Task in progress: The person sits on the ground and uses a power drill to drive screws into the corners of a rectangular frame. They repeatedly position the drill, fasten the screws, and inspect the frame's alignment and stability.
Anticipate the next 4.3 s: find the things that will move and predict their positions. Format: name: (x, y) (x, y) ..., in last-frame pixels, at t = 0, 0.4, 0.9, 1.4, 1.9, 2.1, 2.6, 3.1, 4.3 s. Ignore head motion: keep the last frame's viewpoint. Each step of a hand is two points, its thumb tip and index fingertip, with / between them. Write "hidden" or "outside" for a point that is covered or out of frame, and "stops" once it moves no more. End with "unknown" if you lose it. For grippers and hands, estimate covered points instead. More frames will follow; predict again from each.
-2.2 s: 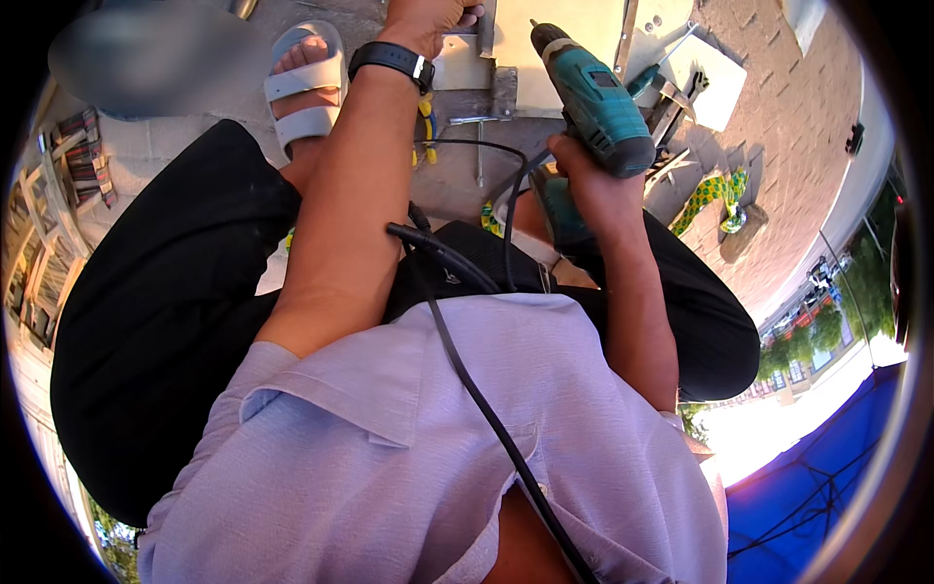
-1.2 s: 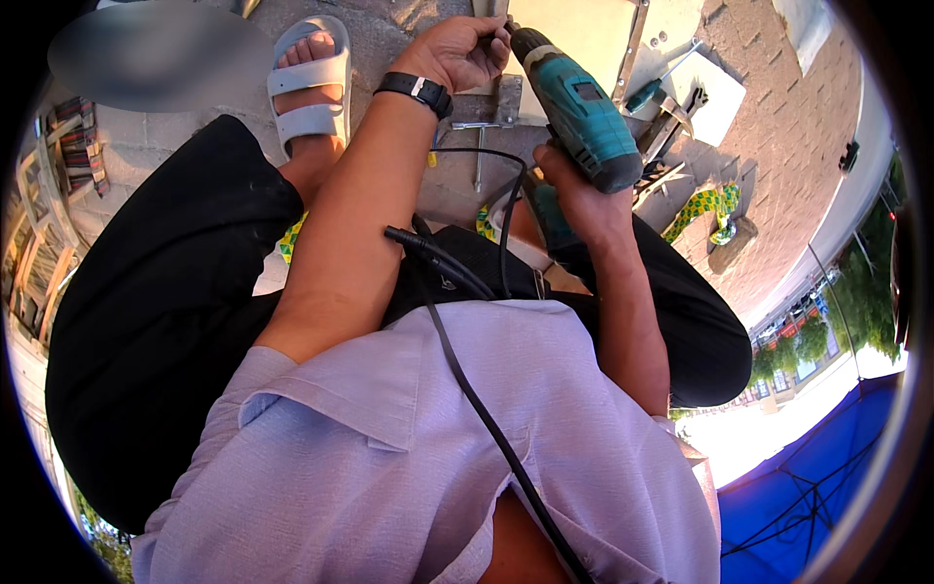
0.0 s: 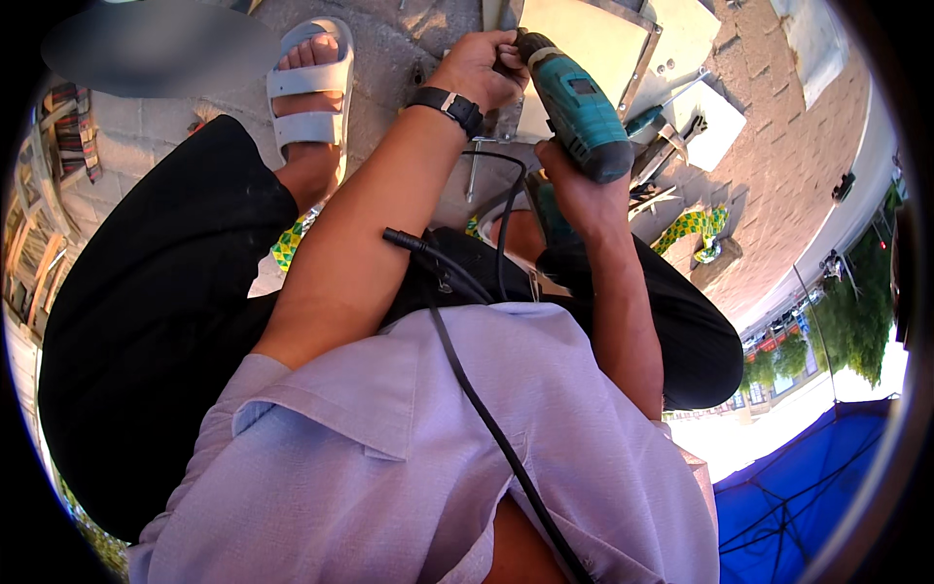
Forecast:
left hand: (516, 34)/(512, 37) (515, 34)/(509, 35) (520, 37)/(512, 36) (512, 30)/(516, 33) (580, 18)/(591, 45) (586, 31)/(589, 47) (581, 37)/(581, 50) stops
right hand: (544, 147)/(555, 133) (550, 141)/(561, 127) (556, 141)/(567, 130) (559, 134)/(567, 123) (562, 127)/(564, 110) (563, 131)/(566, 118) (568, 136)/(570, 131) (566, 135)/(570, 134) (564, 134)/(571, 123)

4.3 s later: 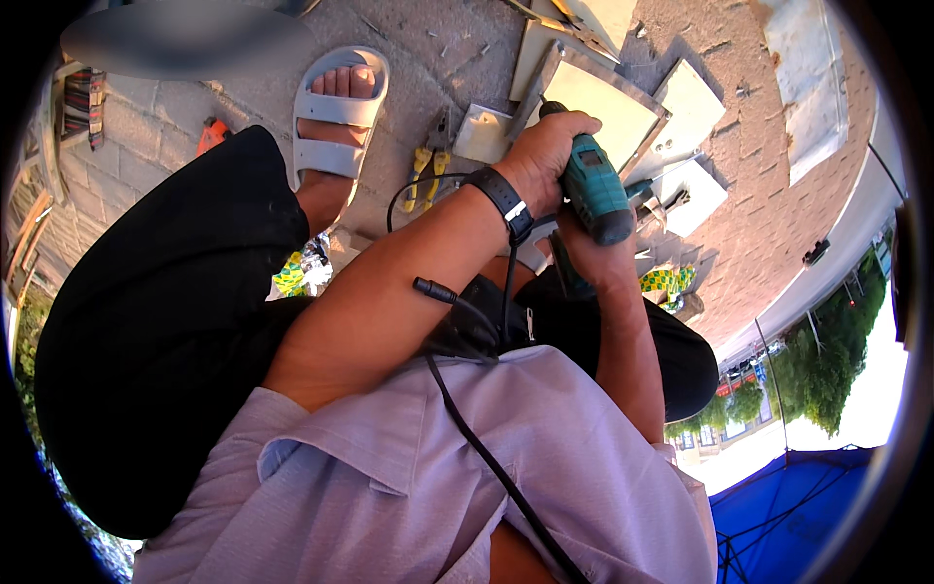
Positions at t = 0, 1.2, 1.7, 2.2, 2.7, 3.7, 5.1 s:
teal cordless drill: (593, 180) (592, 174) (584, 174) (589, 169) (587, 170) (591, 174) (590, 204)
left hand: (597, 118)/(596, 132) (598, 115)/(596, 127) (562, 91)/(572, 114) (532, 84)/(557, 117) (525, 86)/(552, 116) (525, 88)/(549, 108) (507, 63)/(527, 76)
right hand: (565, 206)/(572, 195) (562, 201)/(569, 193) (551, 192)/(581, 180) (556, 184)/(572, 173) (551, 184)/(571, 175) (553, 199)/(565, 180) (545, 229)/(550, 214)

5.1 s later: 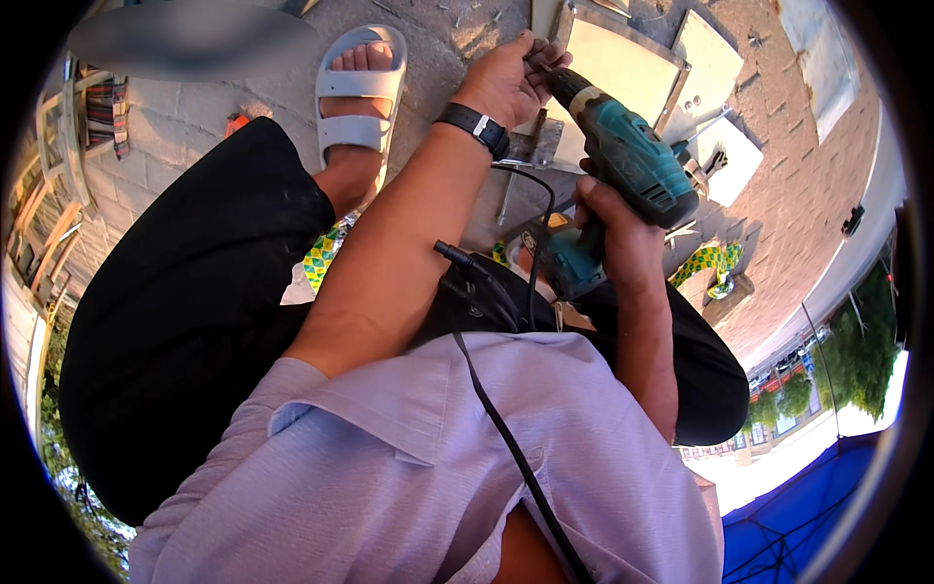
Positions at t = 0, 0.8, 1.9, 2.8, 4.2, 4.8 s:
teal cordless drill: (628, 150) (632, 170) (625, 183) (636, 184) (630, 177) (619, 164)
left hand: (521, 33)/(543, 42) (557, 54)/(556, 39) (453, 16)/(438, 11) (568, 64)/(566, 66) (563, 71)/(570, 76) (556, 69)/(564, 76)
right hand: (584, 182)/(588, 168) (589, 199)/(597, 183) (590, 214)/(598, 195) (591, 212)/(604, 197) (586, 203)/(600, 189) (587, 192)/(596, 181)

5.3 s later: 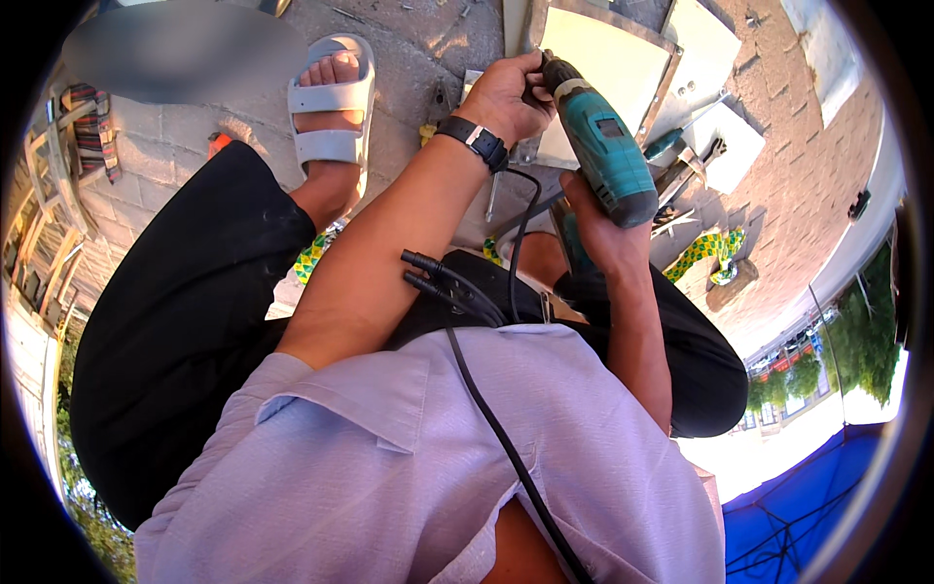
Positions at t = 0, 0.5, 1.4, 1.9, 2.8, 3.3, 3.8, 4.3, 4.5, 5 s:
teal cordless drill: (601, 145) (604, 133) (620, 127) stops
left hand: (542, 50)/(540, 60) (544, 52)/(536, 61) (574, 33)/(599, 70) (582, 40)/(598, 72) (578, 37)/(598, 72) (579, 34)/(595, 72) (573, 32)/(591, 72) (570, 31)/(590, 71) stops
right hand: (570, 176)/(578, 169) (574, 166)/(582, 158) (582, 163)/(588, 137) (582, 167)/(590, 147) (578, 164)/(588, 149) (580, 164)/(589, 148) stops

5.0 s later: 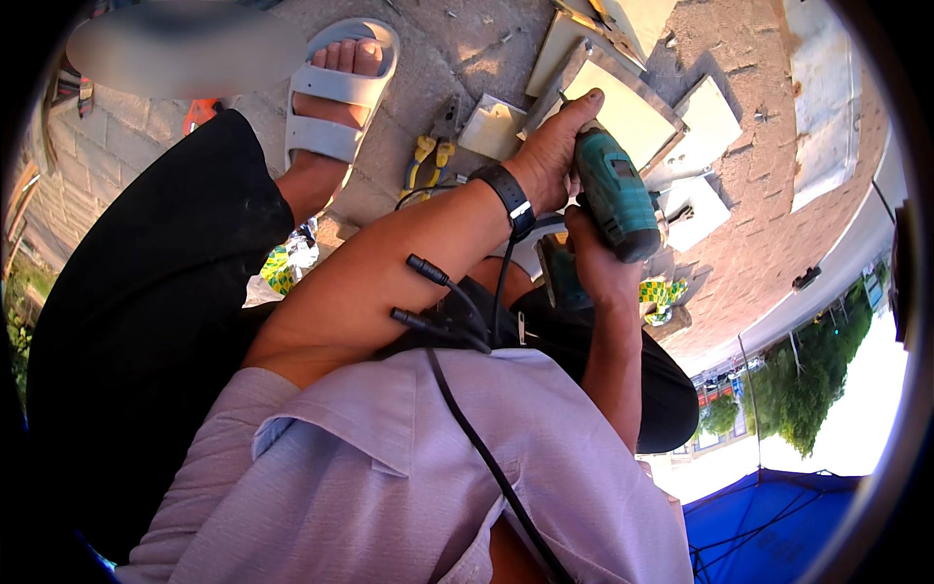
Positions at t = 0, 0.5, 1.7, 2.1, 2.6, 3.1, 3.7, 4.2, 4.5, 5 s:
teal cordless drill: (613, 188) (615, 187) (480, 306) (484, 307) (479, 322) (477, 339) (492, 322) (489, 312) (491, 304) (490, 291)
metal-edged rectangular frame with cream panel: (607, 115) (607, 115) (584, 123) (592, 128) (620, 138) (632, 99) (591, 115) (595, 121) (598, 140) (600, 157)
left hand: (598, 88)/(603, 126) (598, 89)/(600, 124) (538, 77)/(507, 81) (564, 88)/(540, 82) (597, 98)/(588, 80) (580, 84)/(570, 75) (539, 134)/(530, 138) (512, 57)/(493, 51) (526, 93)/(506, 88) (544, 101)/(509, 108)
right hand: (569, 214)/(581, 194) (572, 214)/(582, 195) (485, 337)/(506, 324) (489, 338)/(509, 325) (481, 346)/(504, 334) (485, 358)/(500, 344) (501, 349)/(507, 335) (501, 342)/(508, 328) (501, 334)/(511, 321) (501, 325)/(512, 313)

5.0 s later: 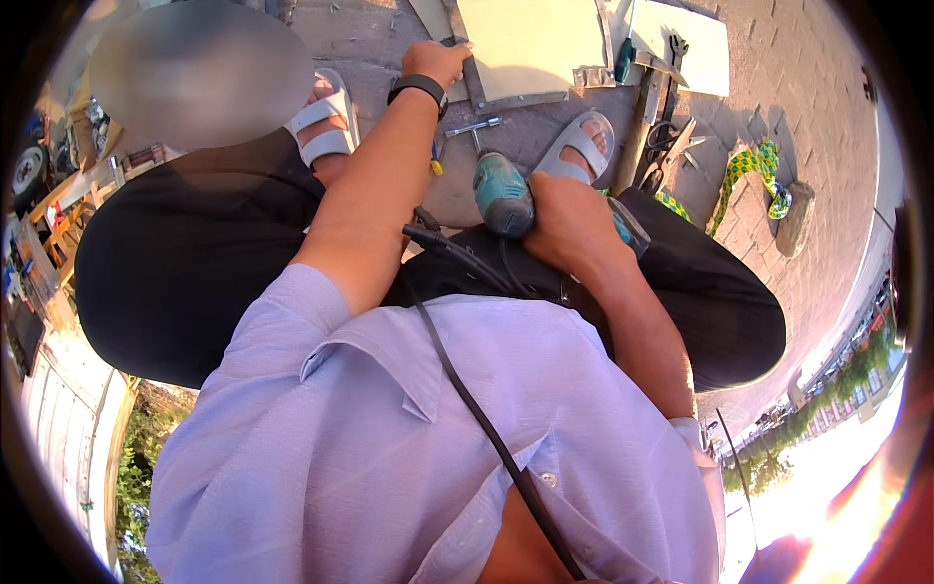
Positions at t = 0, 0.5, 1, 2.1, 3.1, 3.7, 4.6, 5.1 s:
teal cordless drill: (502, 191) (509, 186) (506, 187) (489, 177) (494, 177) (497, 178) (538, 150) (521, 135)
left hand: (471, 47)/(455, 71) (467, 51)/(455, 61) (470, 48)/(460, 59) (363, 39)/(357, 34) (359, 42)/(355, 32) (396, 17)/(388, 22) (448, 38)/(442, 39) (466, 37)/(466, 39)
right hand: (537, 222)/(544, 207) (542, 213)/(550, 197) (536, 215)/(544, 196) (515, 202)/(525, 183) (518, 201)/(532, 186) (523, 201)/(535, 186) (552, 195)/(550, 167) (522, 192)/(530, 164)

